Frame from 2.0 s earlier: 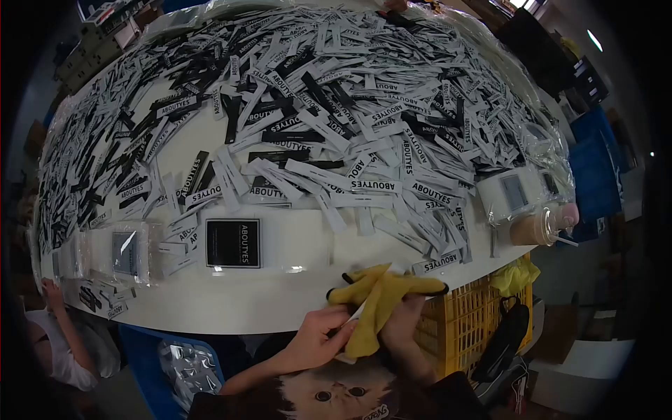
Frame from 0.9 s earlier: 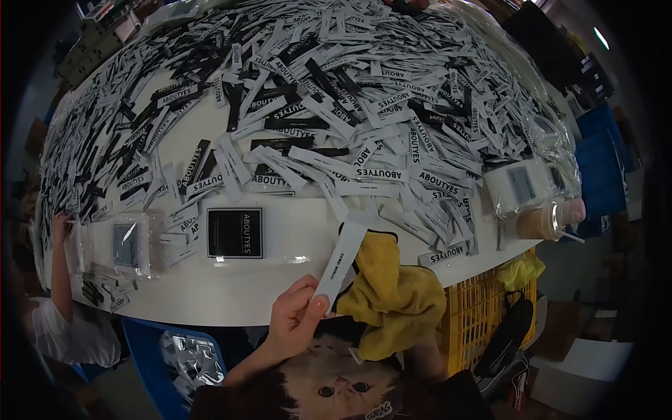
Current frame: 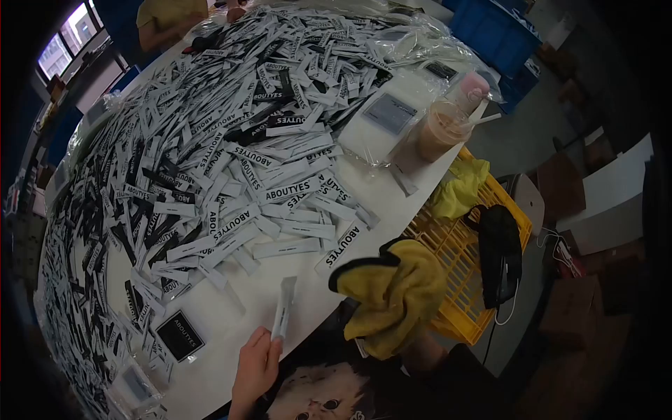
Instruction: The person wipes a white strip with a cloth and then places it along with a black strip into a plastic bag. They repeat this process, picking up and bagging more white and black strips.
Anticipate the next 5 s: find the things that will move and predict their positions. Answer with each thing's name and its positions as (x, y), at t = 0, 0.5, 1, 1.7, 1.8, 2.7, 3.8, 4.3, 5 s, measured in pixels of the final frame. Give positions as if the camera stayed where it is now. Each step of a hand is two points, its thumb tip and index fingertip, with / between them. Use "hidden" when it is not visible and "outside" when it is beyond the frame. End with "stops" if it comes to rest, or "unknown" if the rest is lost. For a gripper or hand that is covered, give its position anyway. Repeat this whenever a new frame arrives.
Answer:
yellow and black cloth: (394, 294) (431, 300) (432, 294) (373, 301) (396, 287) (325, 343) (363, 333) (389, 321) (371, 296)
white label strip: (284, 310) (263, 275) stops
white label strip: (403, 180) (396, 172) (415, 251) (351, 325) (354, 323) (297, 329) (239, 260) (244, 228) (244, 228)
white label strip: hidden hidden hidden hidden hidden hidden hidden (334, 201) (363, 282)
left hand: (283, 343)/(279, 353) (422, 189)/(396, 194) (413, 277)/(402, 269) (335, 341)/(329, 347) (333, 349)/(327, 355) (292, 337)/(289, 333) (216, 250)/(216, 259) (353, 208)/(327, 223) (349, 325)/(348, 335)
right hand: (382, 304)/(393, 295) (432, 276)/(433, 286) (433, 271)/(415, 266) (370, 294)/(366, 282) (392, 283)/(381, 267) (315, 339)/(302, 327) (367, 335)/(353, 320) (403, 296)/(377, 297) (404, 280)/(365, 273)

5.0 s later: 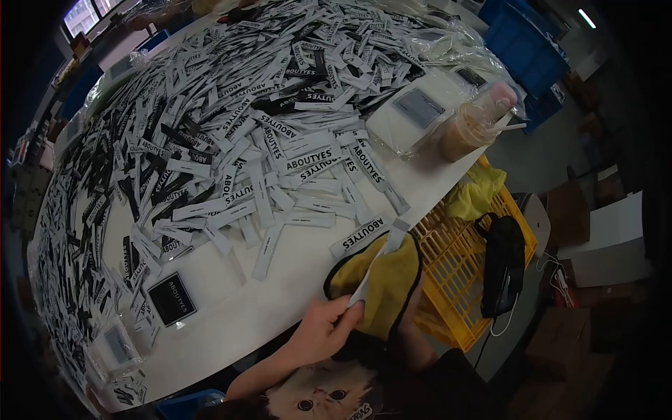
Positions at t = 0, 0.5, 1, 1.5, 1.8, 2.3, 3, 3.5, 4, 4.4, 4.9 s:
yellow and black cloth: (380, 281) (404, 279) (419, 186) (425, 194) stops
white label strip: (376, 265) (371, 295) (301, 273) (268, 290) (168, 206) (152, 189) (201, 287) (237, 335) (232, 345) (237, 334) (250, 312)
black label strip: hidden hidden hidden hidden hidden (149, 194) (255, 321) (235, 339) (232, 337) (229, 336) (240, 299)
plastic bag with black label: (193, 288) (193, 288) (193, 288) (193, 288) (193, 288) (184, 297) (170, 319) (202, 338) (195, 330) (190, 335) (218, 340)
left hand: (356, 307)/(353, 318) (350, 332)/(345, 341) (287, 317)/(299, 334) (263, 328)/(278, 337) (214, 310)/(196, 291) (215, 312)/(185, 290) (186, 341)/(171, 328) (233, 367)/(207, 343) (221, 352)/(209, 339) (203, 354)/(177, 345) (244, 349)/(191, 317)
right hand: (417, 268)/(378, 256) (443, 265)/(409, 246) (422, 192)/(430, 176) (272, 275)/(264, 243) (163, 223)/(162, 207) (145, 208)/(149, 210) (235, 320)/(242, 322) (225, 345)/(230, 341) (232, 351)/(206, 330) (224, 336)/(201, 323) (245, 298)/(226, 282)

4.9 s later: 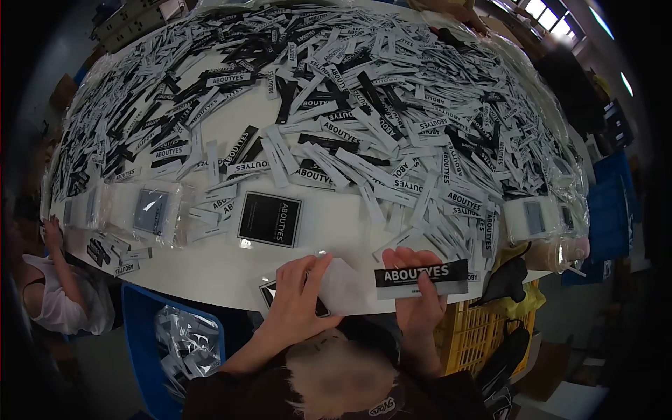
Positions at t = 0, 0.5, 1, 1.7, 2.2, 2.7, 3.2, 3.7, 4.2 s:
yellow and black cloth: (505, 278) (505, 278) (505, 278) (505, 278) (505, 278) (505, 278) (506, 274) (509, 303) (442, 309)
white label strip: (423, 199) (423, 199) (423, 199) (423, 199) (427, 195) (398, 252) (430, 298) (456, 298) (447, 290)
white label strip: (422, 289) (365, 309) hidden hidden hidden hidden hidden hidden hidden
black label strip: (421, 274) (360, 297) hidden hidden hidden hidden hidden hidden hidden
plastic bag with black label: (318, 291) (323, 317) (333, 329) (317, 316) (206, 355) hidden hidden hidden hidden
left hand: (340, 313)/(328, 257) (315, 297)/(314, 287) (337, 321)/(329, 315) (323, 313)/(319, 308) (169, 338)/(188, 340) (347, 318)/(333, 303) (424, 303)/(417, 309) (454, 296)/(454, 307) (444, 296)/(442, 304)
right hand: (425, 276)/(419, 255) (359, 301)/(351, 277) (355, 327)/(352, 326) (334, 320)/(328, 315) (420, 217)/(430, 209) (424, 275)/(424, 260) (515, 273)/(520, 269) (522, 299)/(530, 292) (470, 302)/(454, 284)

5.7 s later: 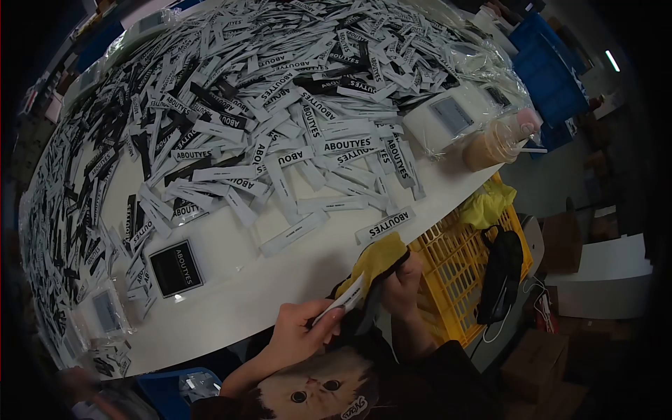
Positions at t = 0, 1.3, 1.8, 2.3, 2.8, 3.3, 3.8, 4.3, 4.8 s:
yellow and black cloth: (376, 265) (366, 269) (367, 262) (377, 269) (382, 259) (472, 198) (447, 181) (448, 189) (448, 189)
white label strip: (342, 300) (333, 288) (335, 290) (335, 276) (353, 290) (328, 274) (304, 259) (339, 272) (374, 202)
left hand: (340, 312)/(341, 313) (297, 296)/(325, 296) (300, 294)/(316, 294) (301, 293)/(304, 285) (331, 304)/(345, 302) (299, 297)/(321, 288) (281, 291)/(305, 274) (315, 297)/(322, 292) (239, 275)/(211, 246)
right hand: (375, 264)/(368, 262) (373, 254)/(367, 255) (378, 259)/(374, 238) (378, 267)/(368, 243) (391, 250)/(384, 246) (502, 200)/(511, 185) (429, 184)/(429, 177) (340, 259)/(324, 245) (371, 205)/(378, 192)

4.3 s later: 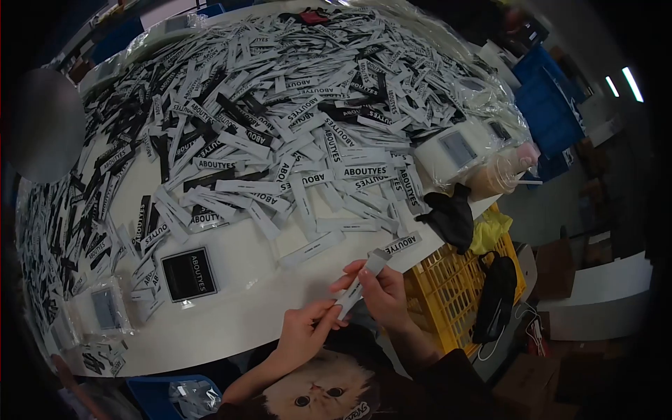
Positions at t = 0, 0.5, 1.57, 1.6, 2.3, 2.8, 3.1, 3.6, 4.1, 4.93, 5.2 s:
white label strip: (359, 286) (387, 226) hidden hidden hidden hidden (267, 331) (264, 329) (275, 322) (298, 309) (287, 314)
black label strip: hidden hidden (239, 118) (239, 118) (311, 309) (288, 293) (257, 336) (251, 321) (267, 330) (287, 300) (280, 305)
plastic bag with black label: (214, 267) (214, 267) (214, 265) (215, 265) (205, 268) (236, 298) (233, 309) (227, 330) (225, 317) (251, 331) (264, 326)
left hand: (335, 308)/(340, 304) (256, 286)/(232, 255) (258, 282)/(230, 256) (258, 283)/(231, 256) (200, 284)/(202, 284) (258, 329)/(254, 307) (256, 338)/(248, 316) (247, 328)/(242, 319) (240, 344)/(215, 332) (292, 346)/(249, 307) (264, 333)/(219, 290)
right hand: (362, 274)/(347, 261) (384, 228)/(391, 216) (244, 128)/(256, 113) (247, 129)/(261, 114) (288, 299)/(290, 301) (268, 297)/(274, 304) (257, 336)/(257, 321) (255, 331)/(243, 305) (263, 337)/(246, 321) (288, 298)/(273, 274) (281, 304)/(267, 278)

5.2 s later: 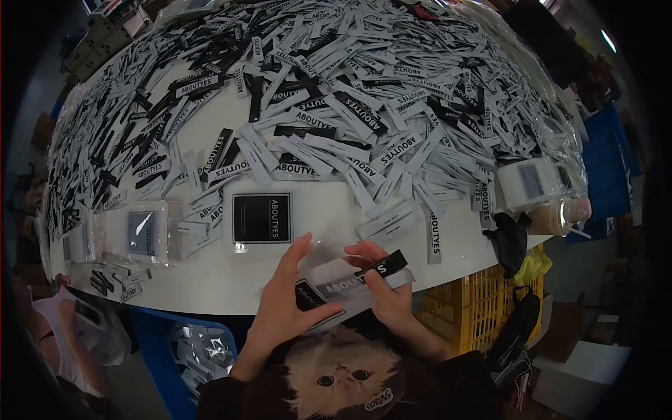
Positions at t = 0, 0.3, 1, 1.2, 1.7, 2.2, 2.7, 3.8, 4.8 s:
white label strip: (368, 286) (335, 287) hidden hidden hidden hidden hidden hidden hidden
black label strip: (362, 275) (332, 279) hidden hidden hidden hidden hidden hidden hidden
plastic bag with black label: (328, 293) (323, 295) (325, 316) (323, 301) (332, 298) (316, 311) (200, 386) hidden hidden
plastic bag with black label: (289, 217) (289, 217) (289, 217) (289, 217) (289, 217) (289, 217) (289, 217) (286, 225) (252, 242)
black label strip: hidden hidden hidden hidden hidden hidden hidden (286, 112) (353, 283)
white label strip: hidden hidden hidden hidden hidden hidden hidden (291, 126) (348, 273)
left hand: (339, 300)/(311, 244) (309, 284)/(310, 278) (325, 303)/(319, 302) (323, 294)/(315, 287) (335, 292)/(336, 283) (299, 302)/(301, 303) (204, 350)/(204, 348) (311, 255)/(301, 225) (261, 272)/(256, 244)
right hand: (365, 274)/(358, 245) (372, 267)/(367, 247) (340, 313)/(334, 307) (358, 278)/(346, 266) (343, 296)/(339, 290) (358, 308)/(354, 286) (296, 351)/(284, 343) (303, 136)/(300, 121) (332, 270)/(334, 275)

